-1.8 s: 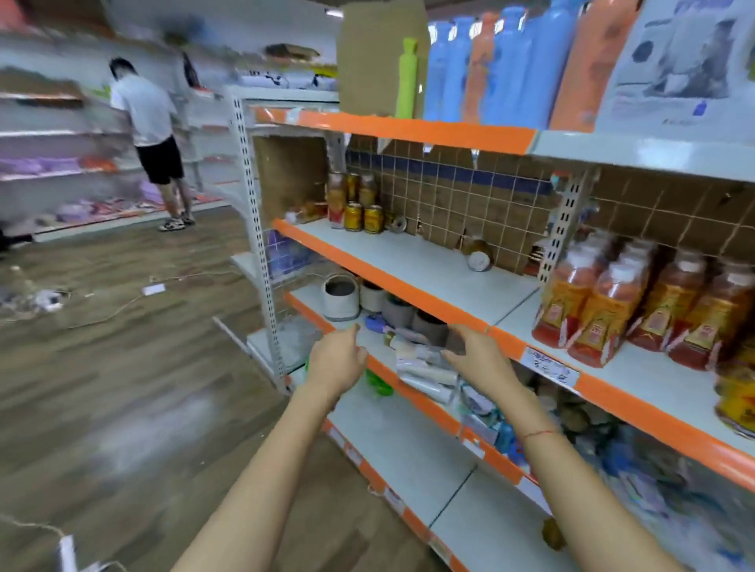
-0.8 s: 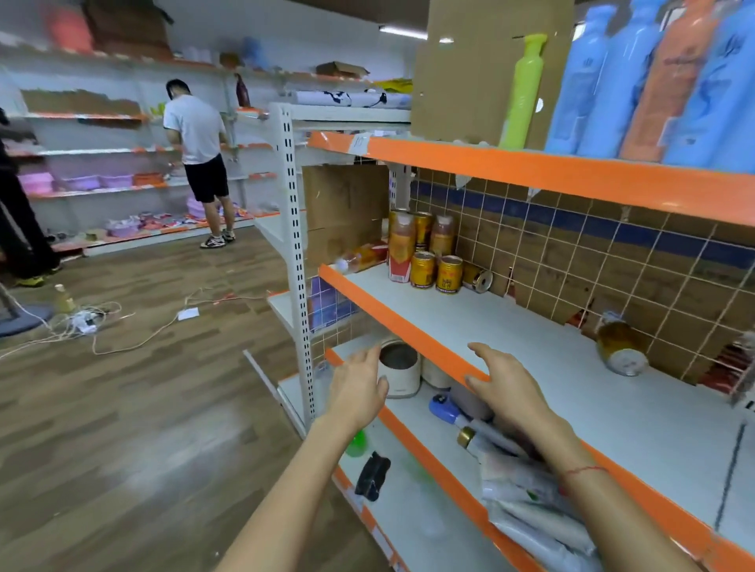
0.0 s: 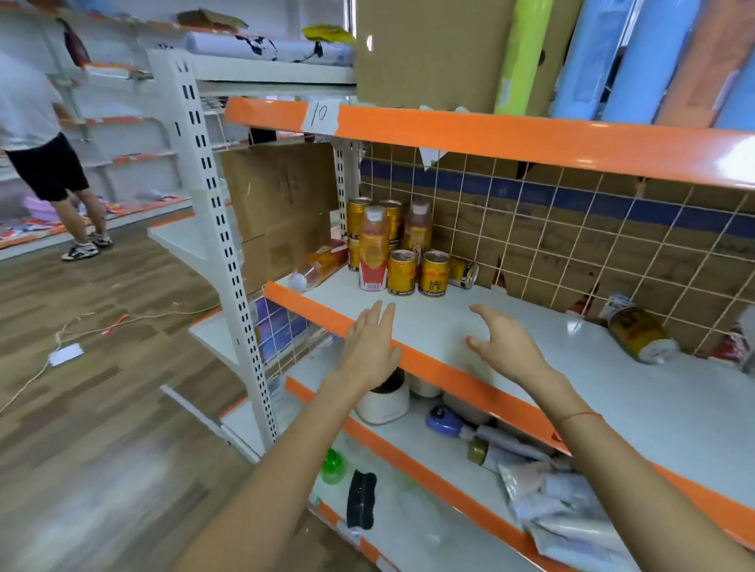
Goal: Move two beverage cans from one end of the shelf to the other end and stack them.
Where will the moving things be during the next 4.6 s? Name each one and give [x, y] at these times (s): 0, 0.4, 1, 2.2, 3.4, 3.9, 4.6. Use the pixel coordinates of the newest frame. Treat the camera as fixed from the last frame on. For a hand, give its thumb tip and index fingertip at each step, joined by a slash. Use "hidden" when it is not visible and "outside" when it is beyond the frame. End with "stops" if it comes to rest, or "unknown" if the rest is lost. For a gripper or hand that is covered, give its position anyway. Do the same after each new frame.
gold Red Bull can: [401, 272] [401, 272] [407, 276] [414, 292] [420, 302] [476, 345] outside
gold Red Bull can: [434, 274] [434, 274] [433, 273] [449, 295] [472, 313] [538, 360] outside
left hand: [397, 339]/[388, 295] [416, 286]/[402, 254] [415, 273]/[408, 244] [410, 309]/[420, 264] [427, 310]/[429, 270] [489, 364]/[489, 314] outside
right hand: [468, 334]/[472, 302] [454, 290]/[462, 265] [428, 277]/[442, 253] [449, 309]/[456, 271] [460, 316]/[470, 276] [530, 364]/[553, 327] outside

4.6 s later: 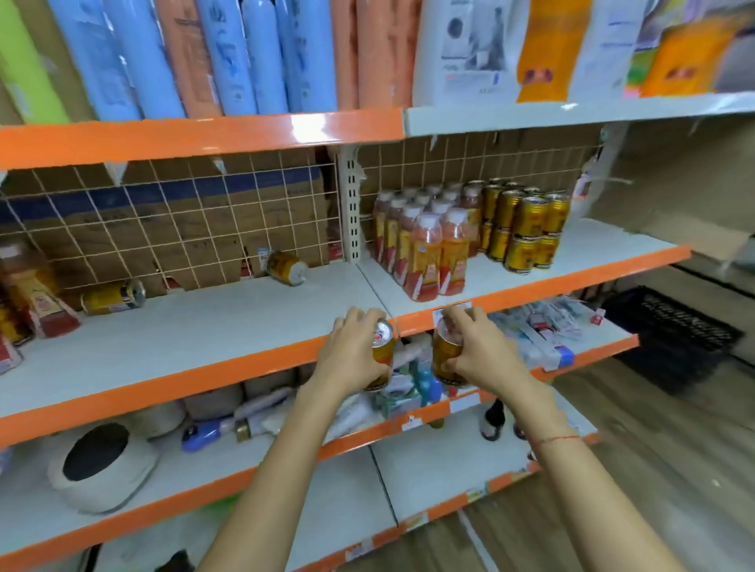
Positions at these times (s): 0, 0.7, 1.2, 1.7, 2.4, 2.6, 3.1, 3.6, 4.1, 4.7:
gold Red Bull can: [379, 354] [600, 321] [616, 265] [601, 245] [575, 231] [571, 218] [545, 196] [526, 193] stops
gold Red Bull can: [447, 350] [665, 319] [666, 258] [643, 230] [607, 220] [602, 215] [578, 202] [568, 197] [560, 194] [553, 190]
left hand: [391, 367]/[385, 313] [623, 331]/[605, 284] [635, 270]/[623, 233] [617, 251]/[603, 218] [587, 234]/[574, 206] [583, 222]/[570, 190] [562, 199]/[543, 178] [539, 198]/[523, 180] [533, 198]/[519, 173] [528, 192]/[520, 174]
right hand: [448, 357]/[443, 310] [663, 326]/[660, 283] [659, 264]/[663, 228] [638, 235]/[634, 203] [605, 225]/[594, 200] [600, 220]/[590, 195] [577, 207]/[567, 183] [566, 202]/[559, 177] [557, 199]/[551, 174] [551, 195]/[545, 169]

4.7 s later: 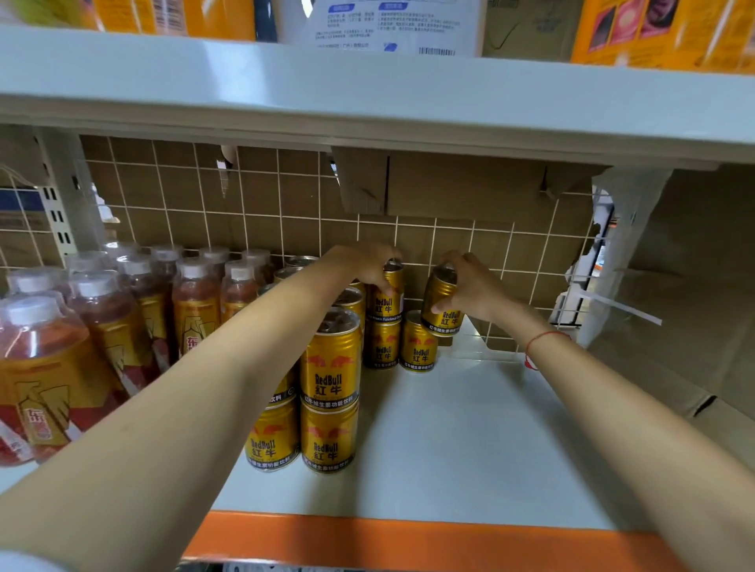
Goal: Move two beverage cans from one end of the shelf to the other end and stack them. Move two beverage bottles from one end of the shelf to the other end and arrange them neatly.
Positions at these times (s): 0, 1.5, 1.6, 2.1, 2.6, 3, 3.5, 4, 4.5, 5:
gold Red Bull can: [442, 301] [425, 294] [425, 294] [424, 294] [425, 292] [425, 292] [425, 292] hidden hidden hidden
left hand: [390, 294]/[399, 261] [389, 287]/[397, 253] [387, 287]/[397, 252] [388, 293]/[397, 260] [372, 273]/[368, 235] [195, 406]/[182, 341] outside unknown
right hand: [432, 309]/[439, 259] [414, 302]/[430, 274] [414, 303]/[430, 275] [416, 301]/[434, 276] [432, 301]/[438, 271] [324, 392]/[350, 320] outside unknown

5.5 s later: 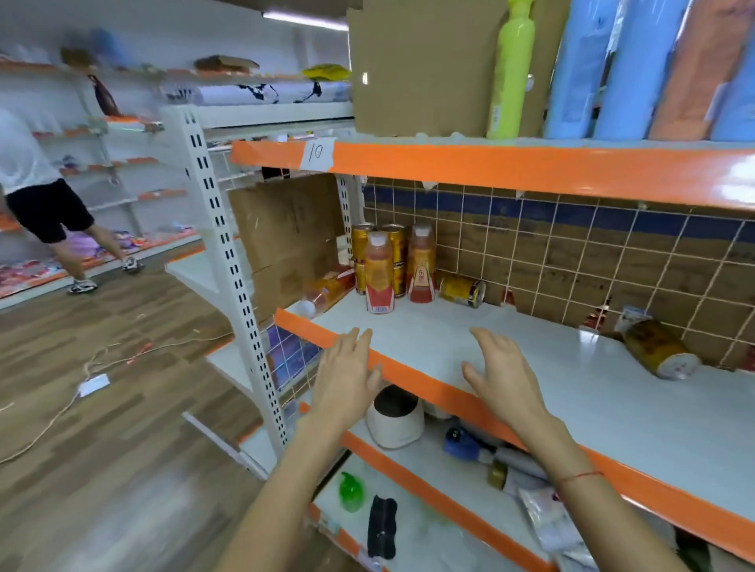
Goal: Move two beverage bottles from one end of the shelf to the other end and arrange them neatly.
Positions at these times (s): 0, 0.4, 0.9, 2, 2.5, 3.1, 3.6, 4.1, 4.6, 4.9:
orange drink bottle with white cap: [379, 272] [379, 272] [379, 272] [379, 273] [384, 283] [385, 286] [385, 285] [385, 285] [414, 287] [437, 300]
orange drink bottle with white cap: [421, 264] [421, 264] [421, 264] [420, 266] [434, 281] [437, 284] [435, 286] [437, 287] [478, 288] [520, 308]
left hand: [379, 357]/[367, 320] [381, 332]/[366, 298] [384, 304]/[370, 275] [396, 293]/[366, 267] [384, 309]/[373, 275] [399, 316]/[378, 279] [405, 289]/[368, 253] [404, 291]/[374, 260] [431, 295]/[399, 258] [458, 310]/[424, 266]
right hand: [466, 361]/[473, 324] [454, 337]/[463, 303] [431, 301]/[446, 278] [408, 279]/[430, 263] [419, 298]/[445, 278] [419, 317]/[452, 276] [413, 301]/[449, 270] [420, 296]/[453, 266] [459, 301]/[496, 265] [495, 323]/[542, 280]

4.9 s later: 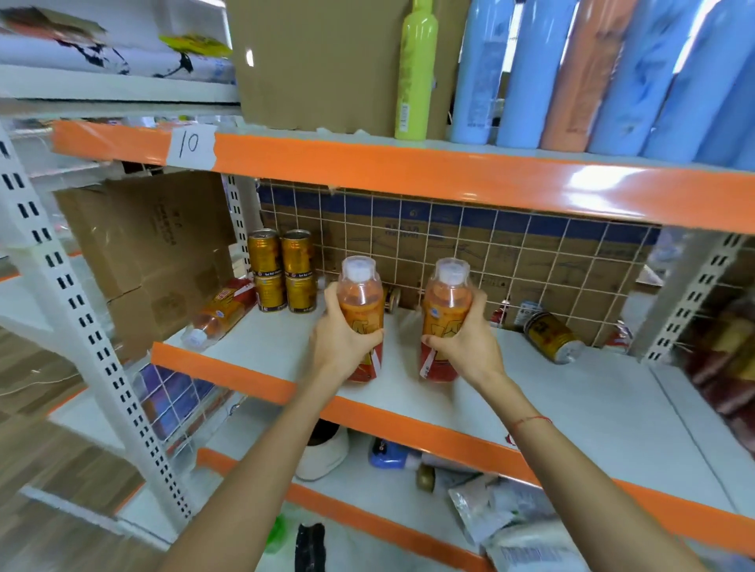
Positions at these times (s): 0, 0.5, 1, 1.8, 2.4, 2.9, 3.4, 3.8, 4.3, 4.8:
orange drink bottle with white cap: [360, 318] [501, 390] outside outside outside outside outside outside outside outside
orange drink bottle with white cap: [446, 318] [632, 428] outside outside outside outside outside outside outside outside
left hand: [384, 327]/[342, 281] [532, 415]/[486, 337] outside outside outside outside outside outside outside outside
right hand: [423, 336]/[463, 288] [595, 444]/[668, 395] outside outside outside outside outside outside outside outside

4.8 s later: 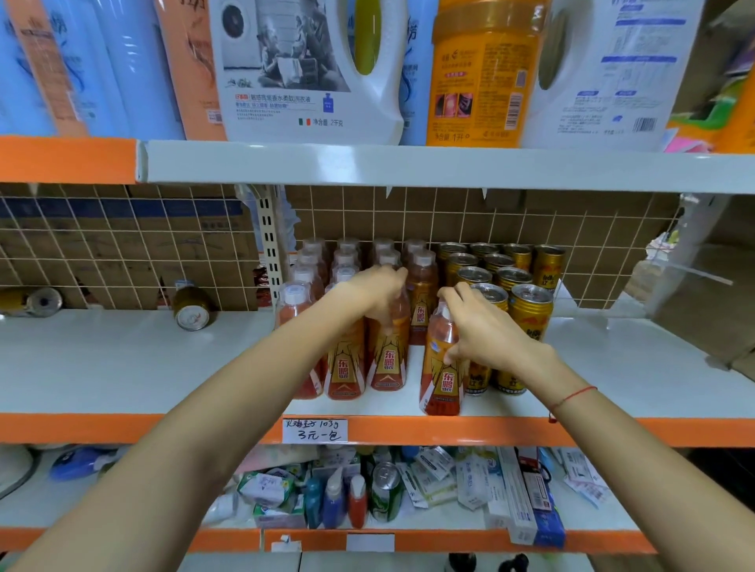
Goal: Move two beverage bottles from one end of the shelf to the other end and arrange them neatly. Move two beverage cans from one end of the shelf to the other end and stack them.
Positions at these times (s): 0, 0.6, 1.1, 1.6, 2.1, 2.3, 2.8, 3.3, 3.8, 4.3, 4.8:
orange drink bottle with white cap: [390, 334] [388, 318] [387, 315] [388, 316] [388, 317] [388, 318] [388, 318] [388, 318] [388, 318] hidden hidden
orange drink bottle with white cap: [444, 356] [428, 326] [424, 318] [424, 318] [423, 317] [426, 316] [426, 316] [426, 316] [426, 316] hidden hidden
left hand: [390, 331]/[398, 278] [386, 311]/[400, 258] [387, 309]/[400, 259] [388, 311]/[399, 258] [393, 303]/[397, 253] [396, 299]/[394, 249] [333, 349]/[318, 292] [188, 485]/[157, 429] outside outside outside
right hand: [440, 358]/[437, 285] [434, 326]/[424, 268] [430, 316]/[418, 260] [429, 314]/[417, 257] [423, 307]/[421, 257] [421, 309]/[425, 259] [370, 351]/[382, 292] [269, 451]/[269, 391] [44, 551]/[54, 488] outside outside

